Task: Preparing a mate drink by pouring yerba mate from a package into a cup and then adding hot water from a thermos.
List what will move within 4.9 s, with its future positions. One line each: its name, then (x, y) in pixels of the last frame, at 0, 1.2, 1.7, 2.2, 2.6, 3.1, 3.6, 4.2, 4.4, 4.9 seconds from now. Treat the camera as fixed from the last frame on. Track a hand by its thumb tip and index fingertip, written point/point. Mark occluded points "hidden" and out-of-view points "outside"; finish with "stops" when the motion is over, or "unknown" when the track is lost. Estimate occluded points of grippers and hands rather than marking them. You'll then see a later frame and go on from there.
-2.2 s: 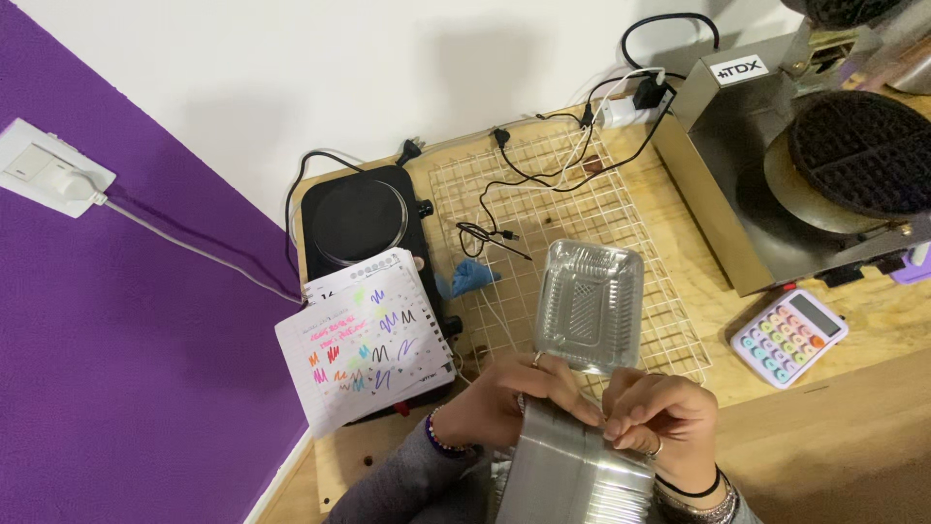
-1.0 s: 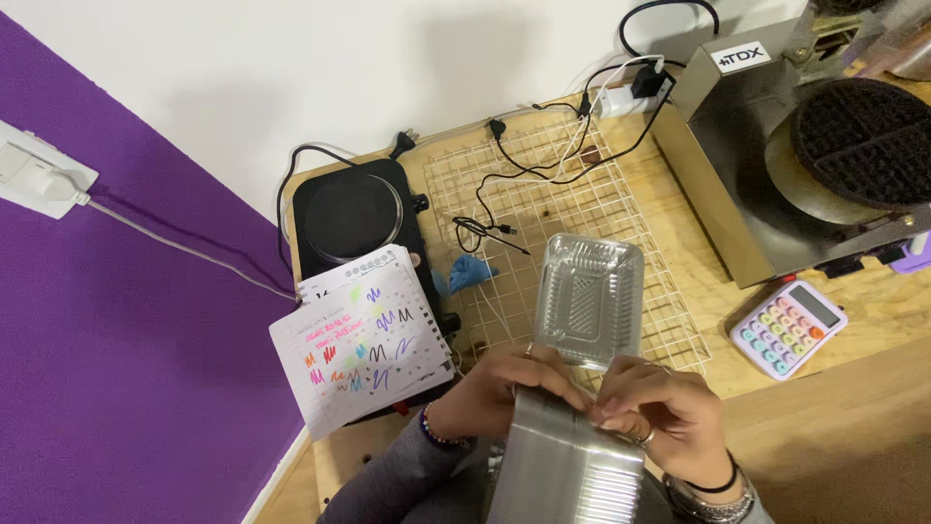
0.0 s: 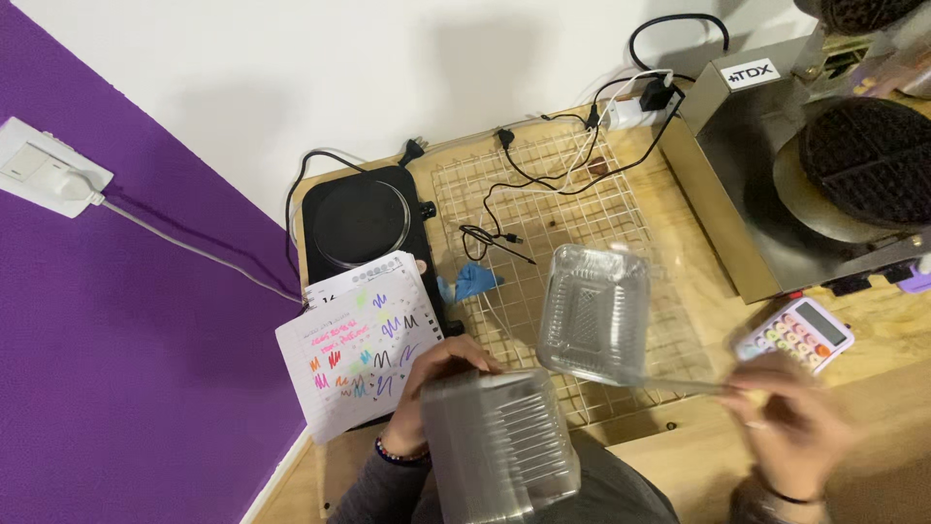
stack of clear plastic containers: (499, 445) (554, 475) (574, 493) (573, 487) (569, 480) (568, 481) (564, 481) (487, 446) (487, 440) (515, 449)
clear plastic container: (643, 313) (593, 311) (595, 313) (595, 313) (595, 313) (595, 313) (595, 313) hidden hidden hidden
clear plastic container: hidden hidden hidden hidden hidden hidden hidden (616, 315) (594, 315) (593, 318)
left hand: (465, 396)/(485, 371) (528, 443)/(573, 411) (564, 467)/(586, 435) (567, 460)/(584, 430) (566, 451)/(581, 424) (562, 453)/(580, 423) (557, 453)/(570, 423) (414, 408)/(464, 383) (415, 403)/(467, 377) (486, 399)/(513, 382)
right hand: (716, 391)/(729, 387) (578, 345)/(571, 301) (621, 448)/(636, 435) (615, 443)/(629, 436) (609, 436)/(625, 428) (606, 438)/(620, 431) (618, 466)/(591, 442) (682, 397)/(697, 388) (646, 385)/(650, 378) (603, 351)/(575, 319)

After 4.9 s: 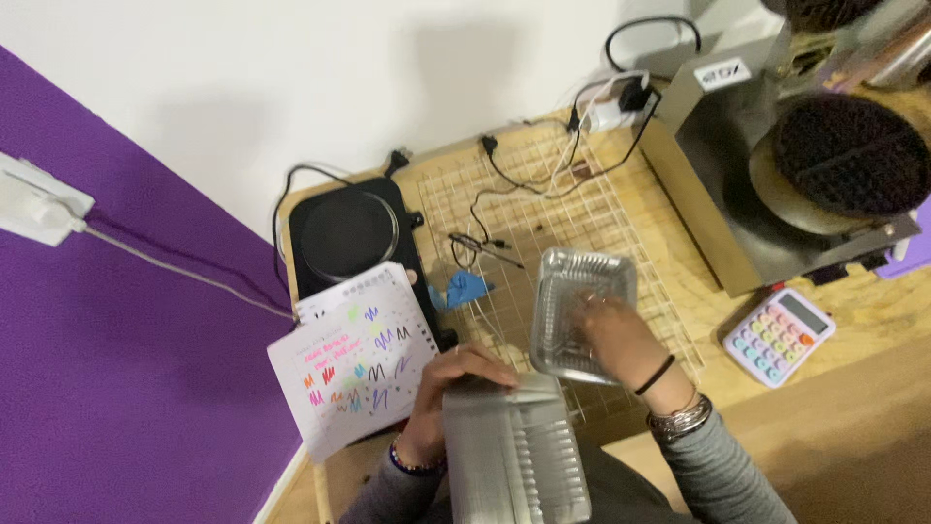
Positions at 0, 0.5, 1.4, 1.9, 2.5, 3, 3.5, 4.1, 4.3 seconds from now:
stack of clear plastic containers: (514, 451) (548, 457) (560, 478) (560, 478) (558, 480) (495, 457) (472, 452) (513, 457) (519, 466)
clear plastic container: hidden hidden hidden hidden hidden (627, 451) (580, 314) stops
left hand: (482, 403)/(508, 384) (538, 429)/(561, 398) (560, 455)/(573, 424) (556, 453)/(570, 423) (556, 453)/(572, 420) (473, 420)/(487, 390) (417, 412)/(446, 385) (497, 429)/(516, 396) (502, 445)/(528, 408)
right hand: (595, 346)/(567, 315) (603, 338)/(566, 304) (601, 429)/(616, 422) (602, 426)/(618, 422) (589, 431)/(580, 428) (686, 478)/(690, 452) (619, 380)/(619, 366) (574, 343)/(574, 336) (584, 339)/(570, 327)

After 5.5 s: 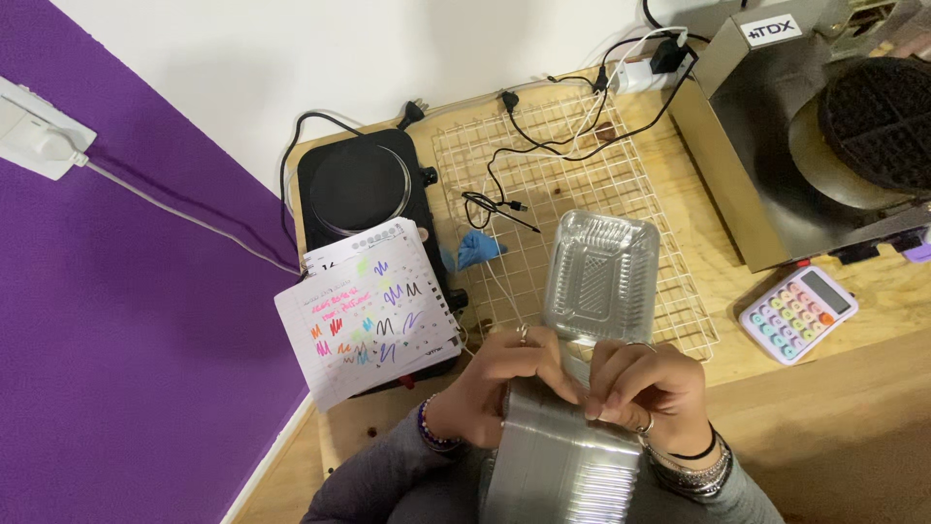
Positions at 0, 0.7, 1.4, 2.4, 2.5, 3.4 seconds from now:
stack of clear plastic containers: (564, 457) (546, 457) (480, 418) (539, 397) (545, 399) (572, 502)
clear plastic container: hidden (600, 462) (612, 284) (597, 284) (593, 286) (600, 292)
left hand: (548, 435)/(573, 403) (541, 419)/(567, 398) (415, 384)/(462, 352) (529, 349)/(535, 342) (529, 349)/(546, 348) (561, 492)/(588, 455)
right hand: (606, 415)/(614, 409) (596, 444)/(584, 422) (687, 368)/(699, 352) (601, 326)/(563, 256) (611, 314)/(561, 256) (612, 475)/(629, 465)

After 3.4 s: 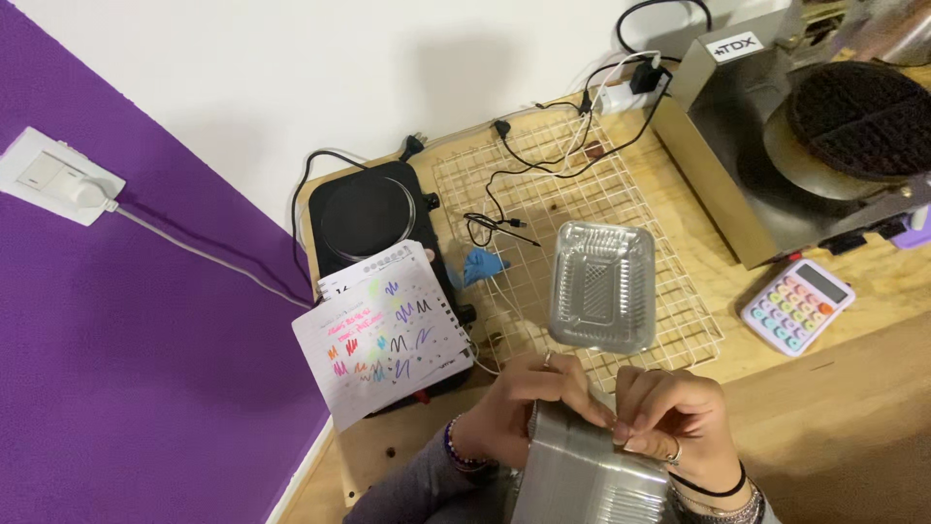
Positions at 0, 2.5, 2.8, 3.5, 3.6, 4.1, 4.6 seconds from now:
stack of clear plastic containers: (591, 469) hidden (626, 431) (480, 435) (481, 429) (554, 428) (570, 452)

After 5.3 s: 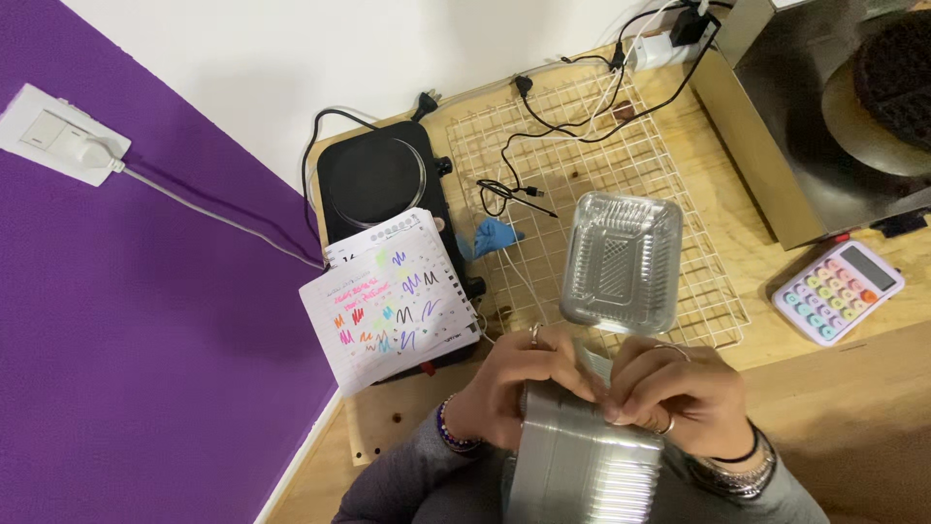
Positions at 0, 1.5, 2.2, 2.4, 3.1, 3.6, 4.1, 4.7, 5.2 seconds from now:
stack of clear plastic containers: (585, 454) (514, 423) (543, 425) (553, 430) (569, 439) (562, 440) (562, 441) (511, 424) (529, 425)
clear plastic container: hidden hidden hidden hidden hidden hidden hidden (632, 265) (613, 268)
left hand: (580, 434)/(593, 402) (449, 393)/(493, 362) (523, 398)/(550, 367) (531, 409)/(570, 373) (555, 411)/(580, 379) (543, 411)/(569, 380) (541, 404)/(568, 378) (462, 380)/(489, 358) (506, 382)/(519, 360)
right hand: (633, 421)/(628, 415) (650, 337)/(657, 317) (603, 300)/(613, 303) (604, 302)/(595, 290) (611, 388)/(624, 380) (600, 391)/(610, 386) (614, 390)/(585, 400) (689, 350)/(711, 340) (599, 304)/(591, 280)

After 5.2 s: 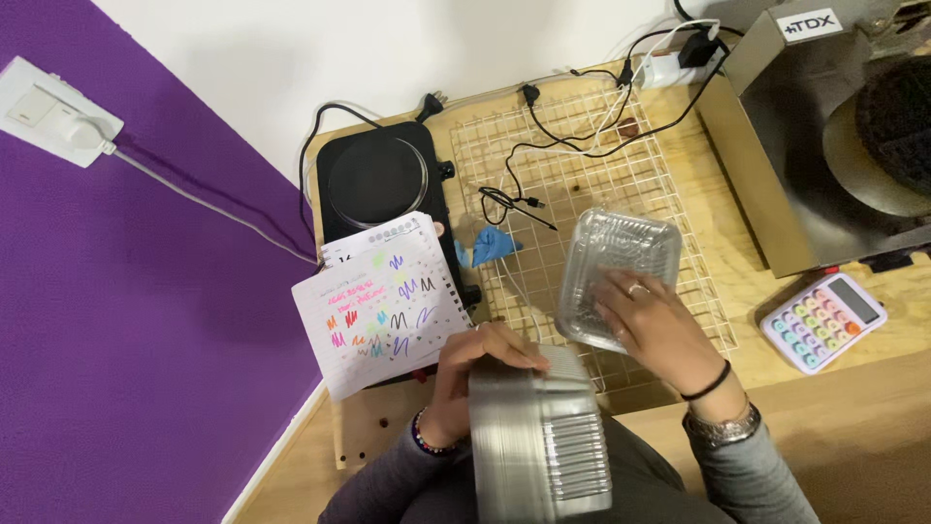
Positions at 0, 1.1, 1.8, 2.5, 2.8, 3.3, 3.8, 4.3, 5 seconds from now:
stack of clear plastic containers: (538, 437) (578, 434) (579, 449) (575, 457) (540, 435) (519, 423) (551, 435) (589, 442) (577, 443)
clear plastic container: hidden hidden hidden (626, 463) (665, 437) (625, 284) (620, 284) (612, 287) (612, 287)
paper sheet with colorful scribbles: (381, 311) (381, 311) (381, 311) (381, 311) (381, 311) (381, 311) (381, 311) (381, 311) (332, 197)
left hand: (518, 393)/(529, 371) (565, 402)/(587, 371) (568, 415)/(586, 384) (574, 413)/(589, 389) (527, 398)/(542, 373) (485, 374)/(504, 356) (531, 394)/(552, 364) (500, 455)/(580, 330) (278, 223)/(274, 224)
right hand: (601, 316)/(594, 290) (626, 386)/(635, 369) (606, 395)/(629, 382) (618, 449)/(611, 413) (718, 481)/(730, 436) (674, 356)/(681, 348) (626, 324)/(599, 282) (583, 355)/(549, 338) (597, 370)/(530, 359)

